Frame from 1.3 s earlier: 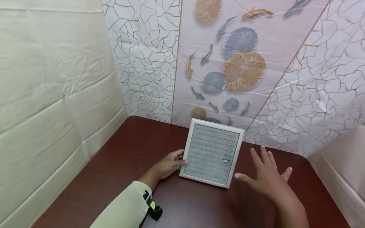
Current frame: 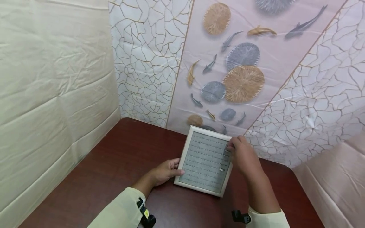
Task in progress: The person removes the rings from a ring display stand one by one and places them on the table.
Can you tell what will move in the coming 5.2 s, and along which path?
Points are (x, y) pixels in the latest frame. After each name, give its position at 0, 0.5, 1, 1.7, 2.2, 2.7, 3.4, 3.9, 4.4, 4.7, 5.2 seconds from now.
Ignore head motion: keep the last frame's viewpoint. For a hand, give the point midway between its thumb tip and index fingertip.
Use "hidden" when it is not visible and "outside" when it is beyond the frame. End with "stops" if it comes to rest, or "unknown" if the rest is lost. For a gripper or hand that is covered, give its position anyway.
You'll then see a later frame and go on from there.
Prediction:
gold ring: (229, 146) (236, 157) (240, 187) (235, 195) stops
thin pale gold ring: (227, 151) (227, 151) (227, 151) (227, 151) (227, 151) (227, 151) (228, 149) (228, 150) (231, 151) (236, 155) (245, 162)
right hand: (232, 147) (240, 159) (247, 189) (241, 195) (243, 189) unknown

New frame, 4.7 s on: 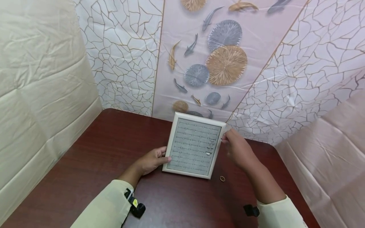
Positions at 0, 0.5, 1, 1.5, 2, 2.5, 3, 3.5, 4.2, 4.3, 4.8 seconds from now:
thin pale gold ring: (222, 140) (230, 146) (232, 161) (226, 179) (223, 184) stops
right hand: (228, 141) (237, 148) (237, 162) (231, 178) (227, 184) (228, 182) (226, 165) (221, 146) (214, 139) stops

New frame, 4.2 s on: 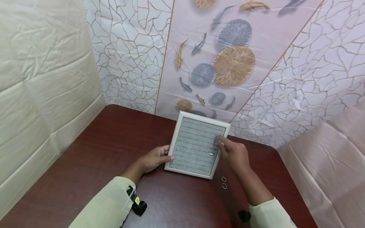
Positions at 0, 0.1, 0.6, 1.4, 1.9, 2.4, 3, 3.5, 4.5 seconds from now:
silver ring: (216, 140) (216, 140) (216, 141) (216, 141) (218, 141) (223, 145) (226, 166) (227, 183) (225, 191)
right hand: (219, 139) (219, 139) (218, 140) (219, 142) (222, 143) (226, 148) (231, 167) (232, 185) (230, 194)

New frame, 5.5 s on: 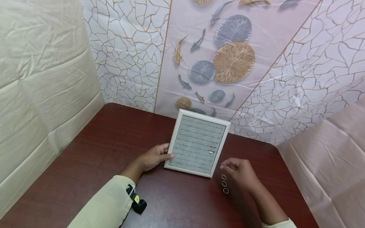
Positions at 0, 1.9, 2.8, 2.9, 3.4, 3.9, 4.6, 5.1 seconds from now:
thin metal ring: (214, 144) hidden (225, 196) stops

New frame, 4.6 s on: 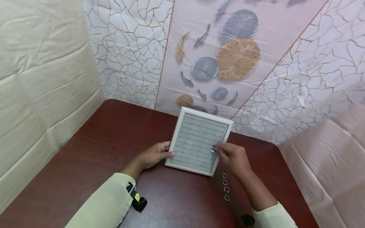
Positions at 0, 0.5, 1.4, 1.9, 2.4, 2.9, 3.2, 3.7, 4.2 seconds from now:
dark bronze ring: (214, 146) (214, 146) (215, 147) (216, 149) (220, 153) (225, 162) (229, 172) (230, 191) (228, 202)
right hand: (219, 147) (218, 147) (219, 148) (220, 151) (223, 156) (229, 165) (232, 175) (235, 192) (233, 204)

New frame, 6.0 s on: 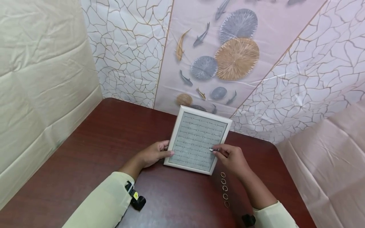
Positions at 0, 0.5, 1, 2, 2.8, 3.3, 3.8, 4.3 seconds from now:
wide shiny silver ring: (212, 149) (212, 151) (214, 154) (229, 165) (232, 185) (230, 196) (230, 209) hidden
right hand: (216, 150) (217, 151) (220, 155) (234, 165) (237, 185) (236, 197) (235, 209) unknown

